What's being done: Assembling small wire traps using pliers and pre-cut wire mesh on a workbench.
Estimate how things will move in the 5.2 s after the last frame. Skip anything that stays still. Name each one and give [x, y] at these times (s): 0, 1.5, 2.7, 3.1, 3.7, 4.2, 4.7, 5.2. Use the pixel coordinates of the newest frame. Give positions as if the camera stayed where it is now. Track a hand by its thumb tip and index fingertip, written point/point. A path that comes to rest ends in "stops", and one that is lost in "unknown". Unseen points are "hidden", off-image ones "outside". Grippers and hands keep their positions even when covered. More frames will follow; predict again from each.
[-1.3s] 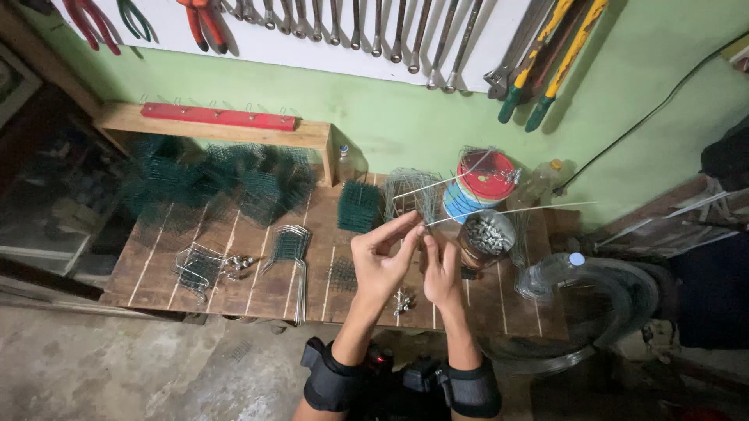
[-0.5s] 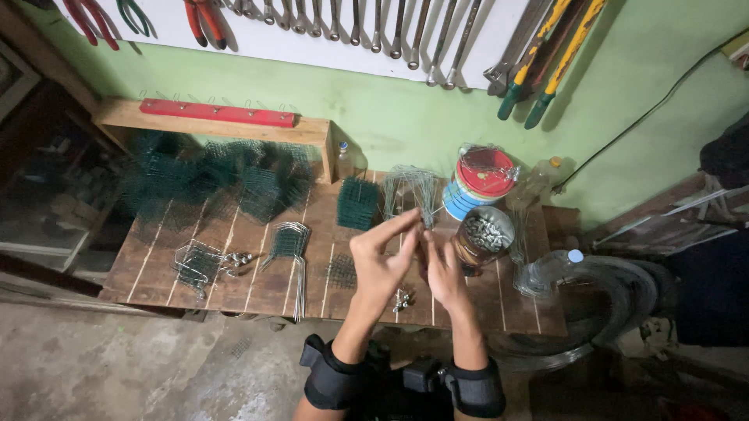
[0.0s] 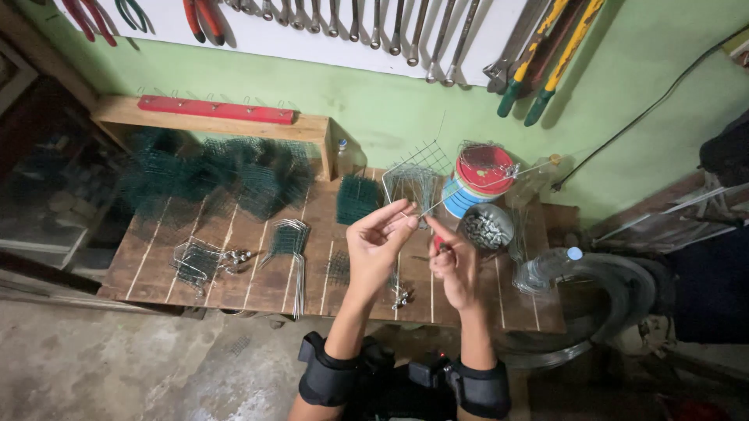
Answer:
bent wire frame with mesh panel: [426, 186] [460, 236] [454, 239] [443, 223] [414, 194] [420, 198] [428, 201] [437, 209]
small red-handled pliers: [438, 243] [461, 257] [452, 263] [448, 258] [429, 241] stops
left hand: [412, 224]/[405, 200] [420, 246]/[428, 230] [416, 257]/[426, 246] [415, 249]/[419, 231] [406, 230]/[401, 215] [408, 231]/[405, 217] [409, 232]/[408, 218] [405, 234]/[408, 223]
right hand: [443, 255]/[430, 219] [428, 256]/[448, 231] [425, 264]/[443, 251] [421, 258]/[437, 244] [417, 238]/[423, 242] [419, 239]/[423, 241] [422, 236]/[417, 224] [425, 243]/[422, 232]

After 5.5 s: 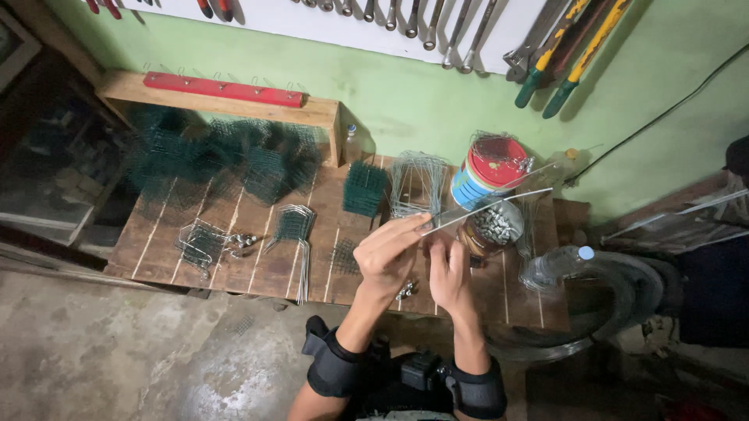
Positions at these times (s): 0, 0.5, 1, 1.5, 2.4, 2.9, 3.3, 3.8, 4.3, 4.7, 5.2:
bent wire frame with mesh panel: [456, 212] [455, 211] [451, 208] [449, 198] [456, 208] [442, 192] [452, 201] [450, 224] [463, 244] [445, 201] [427, 173]
small red-handled pliers: [436, 233] [434, 234] [432, 235] [455, 245] [456, 252] [459, 249] [473, 251] [481, 250] [489, 240] [521, 219] [474, 231]
left hand: [415, 234]/[422, 225] [420, 227]/[418, 225] [414, 228]/[418, 218] [416, 226]/[423, 209] [428, 235]/[434, 216] [421, 231]/[422, 212] [428, 233]/[428, 213] [414, 220]/[410, 195] [429, 249]/[438, 228] [419, 218]/[420, 205] [421, 199]/[414, 190]
right hand: [436, 239]/[426, 245] [436, 253]/[431, 233] [433, 237]/[427, 236] [433, 239]/[445, 224] [437, 241]/[440, 231] [432, 241]/[452, 232] [486, 229]/[477, 217] [488, 231]/[479, 227] [497, 221]/[486, 232] [511, 197]/[502, 190] [448, 211]/[455, 197]

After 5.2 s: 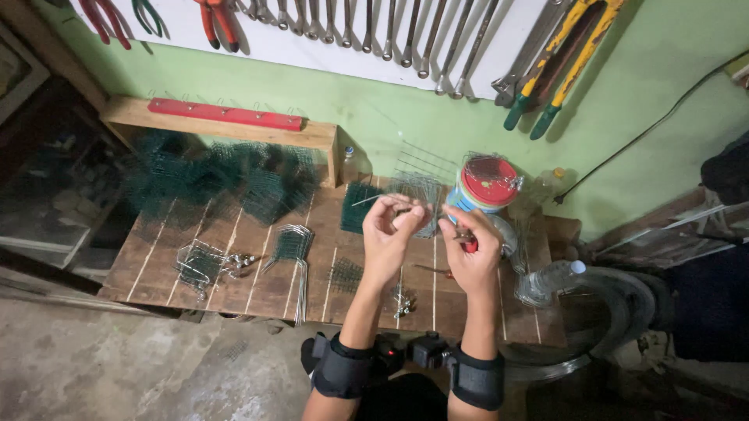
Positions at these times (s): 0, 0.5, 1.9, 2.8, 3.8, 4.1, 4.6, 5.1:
bent wire frame with mesh panel: [421, 187] [416, 201] [417, 200] [421, 207] [415, 207] [415, 211] [417, 211] [408, 210]
small red-handled pliers: [467, 241] [453, 248] [457, 247] [467, 234] [459, 245] [457, 245] [453, 245] [444, 243]
left hand: [417, 211]/[410, 203] [415, 229]/[406, 219] [421, 226]/[414, 207] [425, 233]/[418, 224] [417, 235]/[402, 199] [422, 239]/[412, 206] [422, 239]/[415, 207] [419, 239]/[406, 205]
right hand: [442, 222]/[448, 209] [435, 233]/[436, 226] [433, 234]/[442, 223] [440, 231]/[441, 233] [430, 240]/[449, 226] [427, 245]/[450, 226] [430, 244]/[448, 231] [427, 237]/[430, 233]

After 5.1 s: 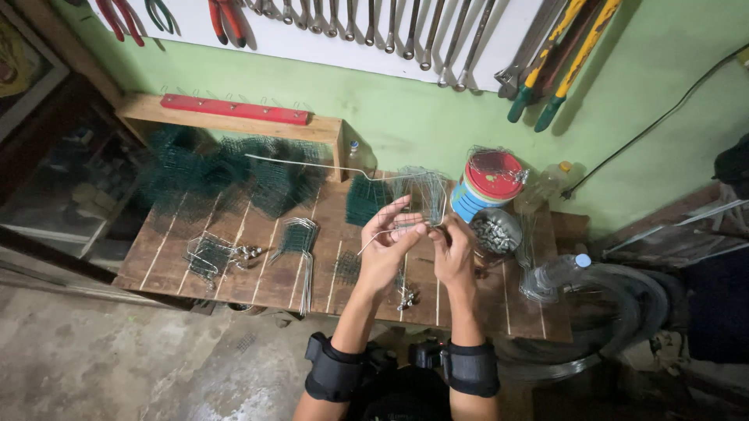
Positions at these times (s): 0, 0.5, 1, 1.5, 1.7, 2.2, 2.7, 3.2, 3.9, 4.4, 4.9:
bent wire frame with mesh panel: [411, 202] [403, 199] [410, 201] [417, 202] [415, 202] [390, 200] [394, 201] [397, 207] [393, 216] [393, 219] [397, 203]
small red-handled pliers: [446, 235] [442, 231] [442, 236] [454, 238] [450, 237] [431, 231] [437, 230] [435, 236] [425, 241] [421, 251] [444, 239]
left hand: [421, 231]/[409, 198] [417, 227]/[401, 193] [422, 230]/[399, 189] [428, 231]/[406, 190] [427, 229]/[405, 194] [413, 221]/[385, 191] [406, 228]/[386, 202] [414, 233]/[397, 208] [411, 232]/[401, 216] [405, 226]/[399, 212] [397, 226]/[388, 192]
right hand: [429, 229]/[433, 226] [436, 233]/[426, 225] [433, 237]/[431, 236] [435, 233]/[446, 225] [436, 230]/[445, 226] [424, 225]/[422, 220] [424, 226]/[426, 222] [427, 232]/[422, 229] [428, 233]/[421, 249] [425, 234]/[419, 260] [422, 238]/[432, 221]

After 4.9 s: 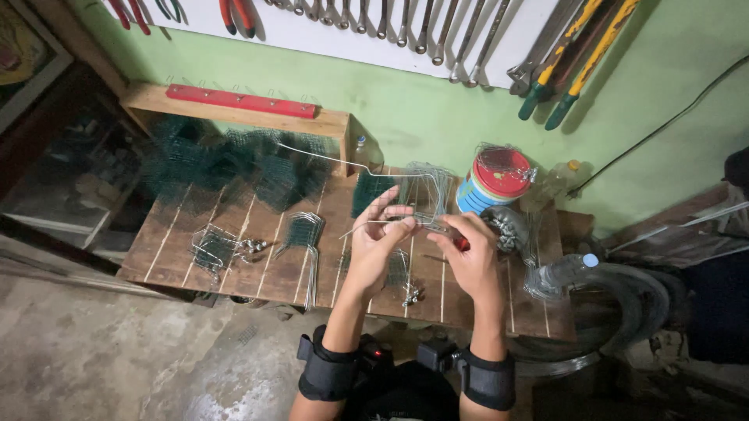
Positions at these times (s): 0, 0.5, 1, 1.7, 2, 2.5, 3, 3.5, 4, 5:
bent wire frame with mesh panel: [407, 200] [413, 205] [413, 203] [424, 200] [425, 203] [429, 197] [432, 193] [431, 192] [426, 198] [397, 187]
small red-handled pliers: [454, 237] [451, 241] [451, 242] [467, 249] [465, 246] [472, 239] [470, 239] [467, 238] [461, 239] [430, 226]
left hand: [407, 224]/[397, 189] [411, 228]/[404, 194] [418, 229]/[402, 191] [430, 233]/[418, 198] [428, 233]/[418, 203] [417, 226]/[373, 182] [417, 226]/[419, 203] [414, 221]/[409, 204] [409, 221]/[403, 202] [374, 211]/[379, 192]
right hand: [431, 237]/[442, 219] [427, 240]/[438, 222] [428, 237]/[444, 230] [438, 241]/[444, 231] [438, 236]/[441, 237] [451, 227]/[448, 227] [448, 229]/[445, 231] [442, 229]/[438, 232] [435, 230]/[433, 231] [423, 227]/[418, 217]

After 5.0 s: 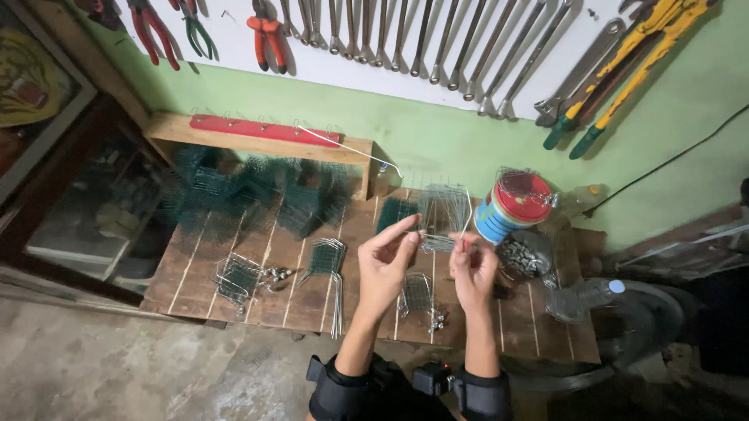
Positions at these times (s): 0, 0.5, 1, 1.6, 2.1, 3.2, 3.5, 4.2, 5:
bent wire frame with mesh panel: [433, 210] [431, 215] [434, 215] [436, 211] [413, 213] [400, 215] [400, 213] [403, 217] [405, 223]
small red-handled pliers: [466, 248] [442, 259] [447, 257] [445, 249] [417, 258] [414, 264] [413, 265] [412, 276] [424, 261]
left hand: [415, 237]/[417, 217] [406, 244]/[408, 223] [412, 239]/[420, 225] [416, 234]/[418, 218] [403, 236]/[394, 228] [398, 245]/[394, 222] [398, 245]/[393, 221] [400, 242]/[401, 224] [396, 255]/[396, 225]
right hand: [459, 249]/[453, 238] [425, 251]/[438, 238] [429, 244]/[440, 236] [429, 239]/[433, 233] [423, 242]/[411, 248] [419, 249]/[411, 265] [417, 251]/[410, 268] [421, 248]/[409, 273] [415, 259]/[413, 259]

